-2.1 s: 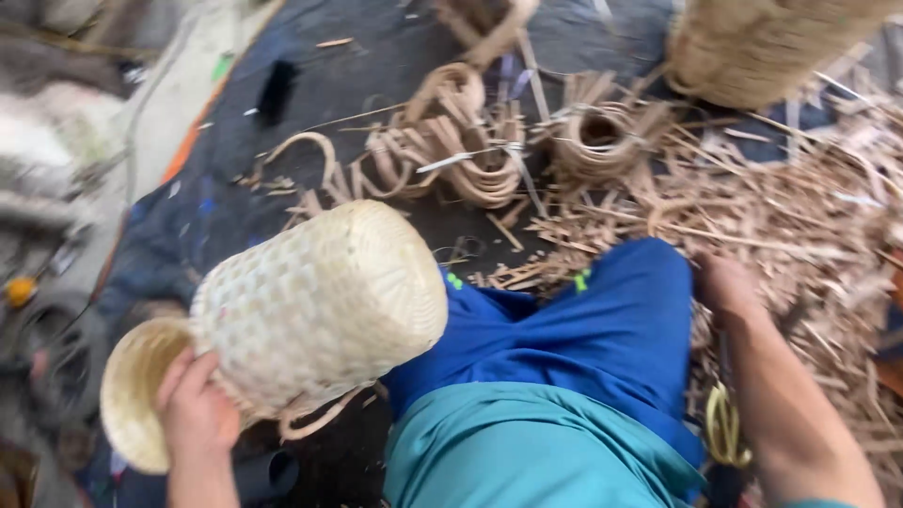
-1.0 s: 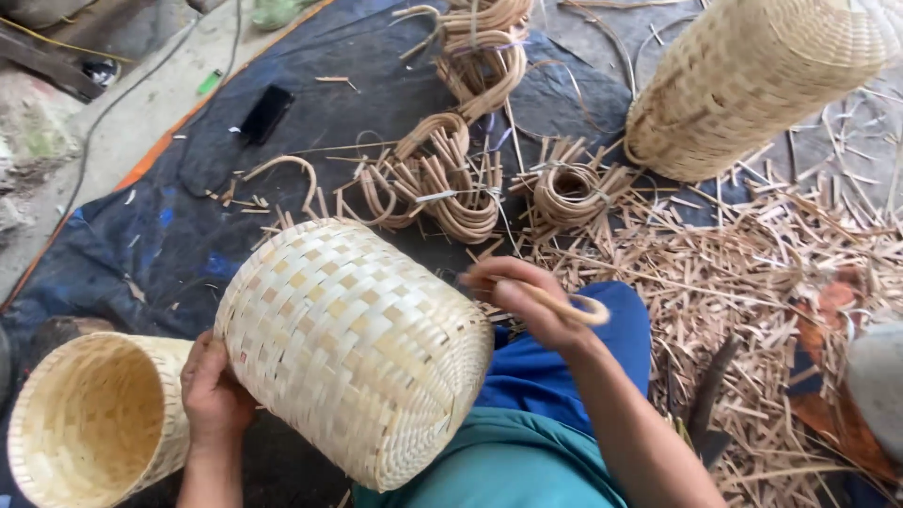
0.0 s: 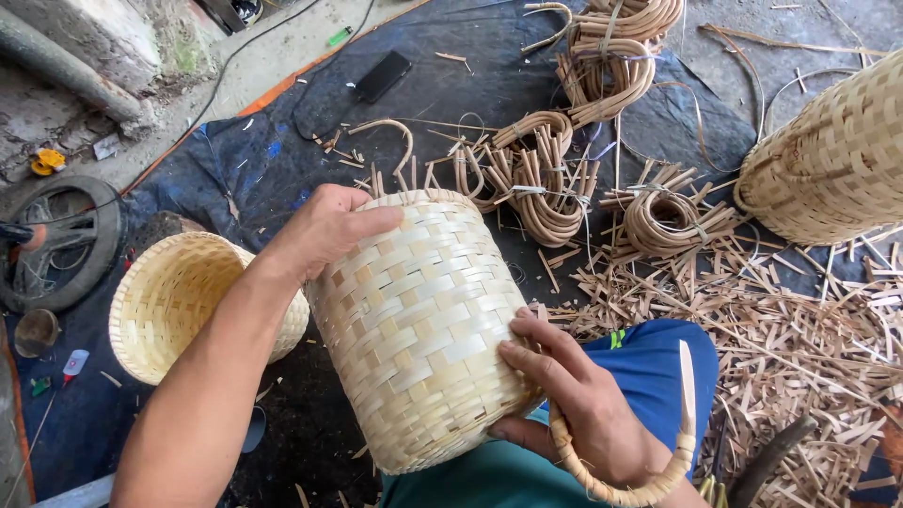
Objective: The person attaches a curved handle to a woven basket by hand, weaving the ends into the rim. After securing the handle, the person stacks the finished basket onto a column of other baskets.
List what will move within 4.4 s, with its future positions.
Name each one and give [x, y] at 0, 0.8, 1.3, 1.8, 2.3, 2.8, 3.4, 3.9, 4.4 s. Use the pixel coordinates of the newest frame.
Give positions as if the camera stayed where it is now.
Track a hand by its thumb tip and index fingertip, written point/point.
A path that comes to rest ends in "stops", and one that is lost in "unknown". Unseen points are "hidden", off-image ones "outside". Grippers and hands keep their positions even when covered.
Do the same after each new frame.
woven bamboo basket: [420, 327] [483, 310] [494, 344] [595, 377] [607, 364] [603, 368] [624, 365] stops
curved rattan handle: [632, 473] [667, 417] [668, 413] [682, 278] [671, 282] [657, 283] [705, 270] [703, 265] [755, 269]
left hand: [395, 217]/[388, 234] [457, 248]/[425, 259] [469, 237]/[443, 249] [631, 279]/[600, 274] [644, 304]/[598, 267] [639, 306]/[605, 272] [608, 388]/[609, 326] [601, 392]/[612, 351] [603, 379]/[609, 347]
right hand: [501, 433]/[506, 348] [644, 443]/[660, 431] [678, 406]/[678, 397] [730, 276]/[712, 246] [714, 275]/[697, 255] [680, 271]/[668, 243] [761, 258]/[731, 254] [776, 257]/[752, 248] [841, 268]/[814, 262]

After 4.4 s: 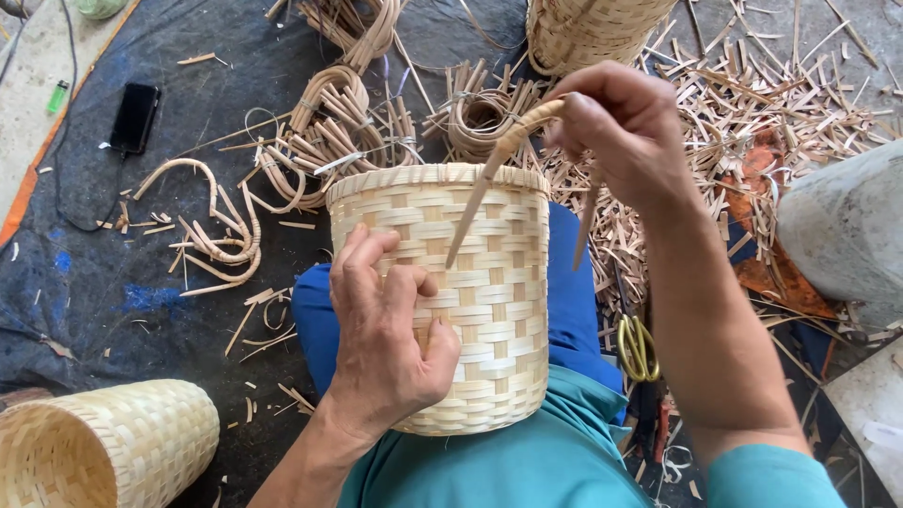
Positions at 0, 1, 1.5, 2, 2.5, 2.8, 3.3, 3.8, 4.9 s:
woven bamboo basket: [443, 296] [461, 289] [465, 290] [467, 292] [467, 288] [467, 287] [470, 290] [458, 302] [465, 294]
curved rattan handle: [529, 134] [527, 163] [525, 169] [525, 170] [524, 169] [523, 169] [517, 183] [500, 206] [446, 193]
left hand: [436, 321]/[425, 289] [457, 315]/[446, 274] [474, 345]/[448, 325] [483, 346]/[456, 329] [483, 344]/[454, 324] [481, 340]/[458, 321] [489, 342]/[463, 323] [469, 299]/[430, 267] [395, 193]/[422, 170]
right hand: [569, 101]/[552, 106] [543, 145]/[539, 148] [532, 148]/[525, 149] [530, 153]/[524, 151] [530, 148]/[525, 150] [530, 148]/[524, 147] [520, 165]/[512, 162] [493, 194]/[489, 194] [533, 282]/[520, 266]

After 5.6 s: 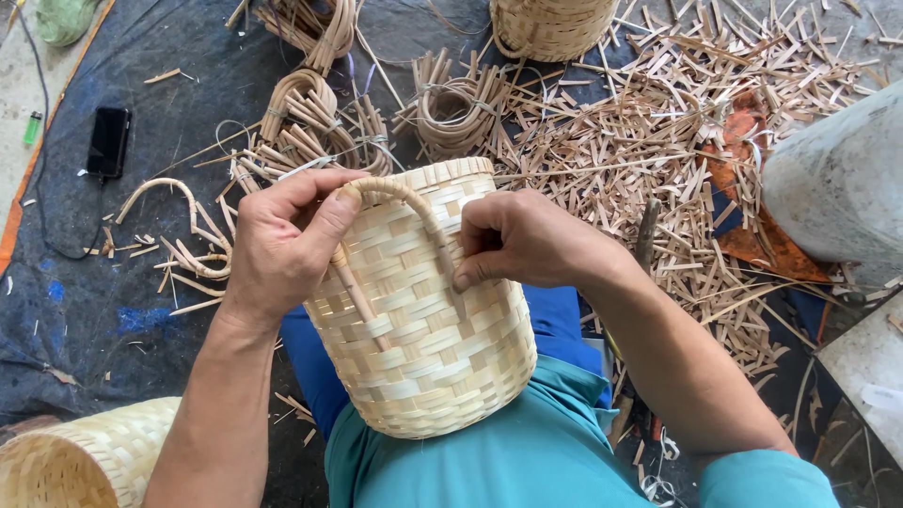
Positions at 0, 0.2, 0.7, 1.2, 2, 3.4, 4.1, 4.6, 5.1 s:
woven bamboo basket: [418, 299] [418, 296] [420, 294] [439, 306] [456, 325] [443, 324] [404, 293] [506, 296] [475, 289]
curved rattan handle: [388, 205] [387, 202] [391, 197] [427, 184] [337, 255] [406, 214] [349, 210] [415, 336] [385, 328]
left hand: [355, 196]/[368, 181] [354, 194]/[367, 179] [357, 187]/[367, 175] [378, 191]/[386, 180] [279, 267]/[382, 199] [367, 212]/[395, 191] [291, 222]/[314, 199] [373, 392]/[353, 299] [421, 405]/[404, 345]
right hand: [458, 284]/[476, 257] [459, 282]/[476, 256] [462, 275]/[475, 254] [445, 200]/[485, 177] [379, 238]/[400, 211] [431, 219]/[479, 218] [459, 217]/[472, 190] [604, 194]/[559, 161] [566, 181]/[527, 164]

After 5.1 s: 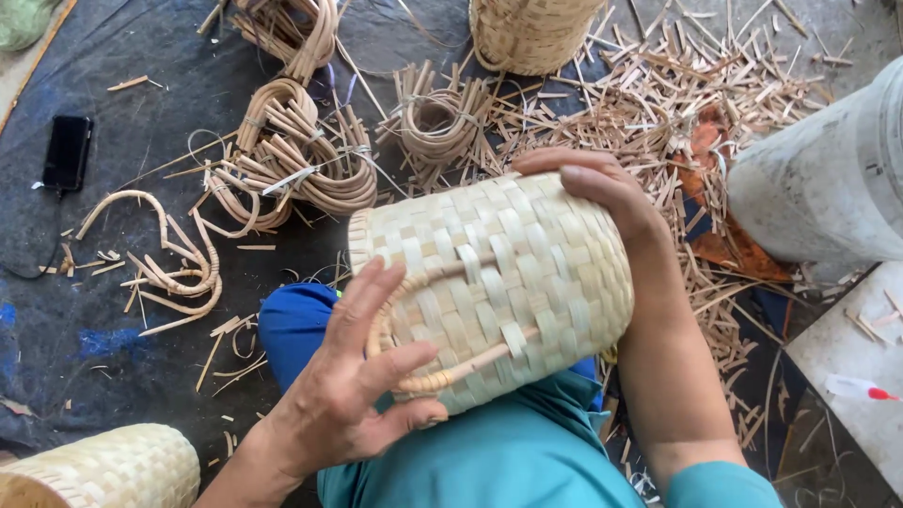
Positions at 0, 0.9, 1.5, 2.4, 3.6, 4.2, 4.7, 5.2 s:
woven bamboo basket: [491, 289] [488, 293] [474, 280] [481, 281] [474, 281] [472, 288] stops
curved rattan handle: [402, 332] [395, 346] [375, 297] [402, 308] [402, 304] [395, 342] stops
left hand: [439, 409]/[424, 347] [395, 376]/[372, 292] [345, 320]/[364, 267] [382, 340]/[402, 281] [339, 316]/[443, 257] [321, 321]/[449, 272] [337, 322]/[455, 276] [343, 316]/[440, 280]
right hand: [579, 183]/[535, 166] [564, 192]/[526, 178] [555, 153]/[535, 141] [519, 345]/[565, 221] [512, 327]/[559, 212] [496, 371]/[491, 298] [497, 369]/[482, 312] [516, 362]/[509, 287]

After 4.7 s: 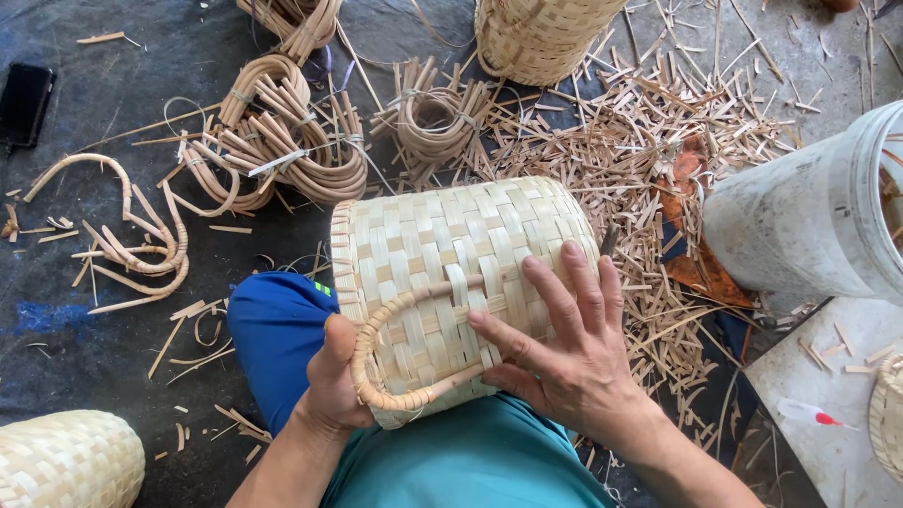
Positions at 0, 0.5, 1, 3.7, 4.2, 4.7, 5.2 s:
woven bamboo basket: [463, 296] [462, 296] [468, 297] outside outside stops
curved rattan handle: [388, 349] [388, 346] [373, 358] outside hidden hidden hidden
left hand: [328, 319]/[447, 279] [332, 313]/[430, 282] [312, 340]/[380, 296] unknown
right hand: [483, 376]/[473, 318] [502, 370]/[503, 294] [566, 258]/[550, 188] outside outside outside [508, 278]/[512, 256]

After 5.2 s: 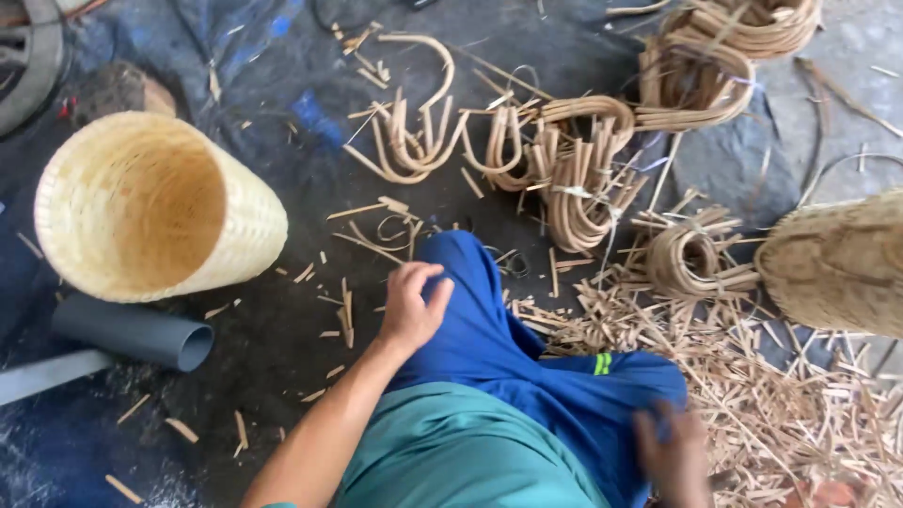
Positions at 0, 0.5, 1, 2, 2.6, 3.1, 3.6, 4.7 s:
woven bamboo basket: [158, 207] [158, 207] [158, 207] [158, 207] [158, 207] [165, 213] [282, 192] [524, 372]
curved rattan handle: [406, 144] [406, 144] [399, 127] [376, 71] [714, 379] [711, 426] [727, 459] [719, 367]
left hand: [451, 285]/[441, 269] [409, 191]/[408, 177] [404, 163]/[404, 159] [381, 115]/[375, 110] [514, 337]/[504, 281] [187, 250]/[173, 233] [109, 174]/[137, 167] [457, 198]/[469, 208]
right hand: [638, 417]/[655, 405] [632, 425]/[648, 416] [630, 426]/[645, 420] [609, 390]/[622, 384] [652, 379]/[671, 367] [668, 426]/[691, 441] [693, 455]/[697, 469] [607, 491]/[688, 387]

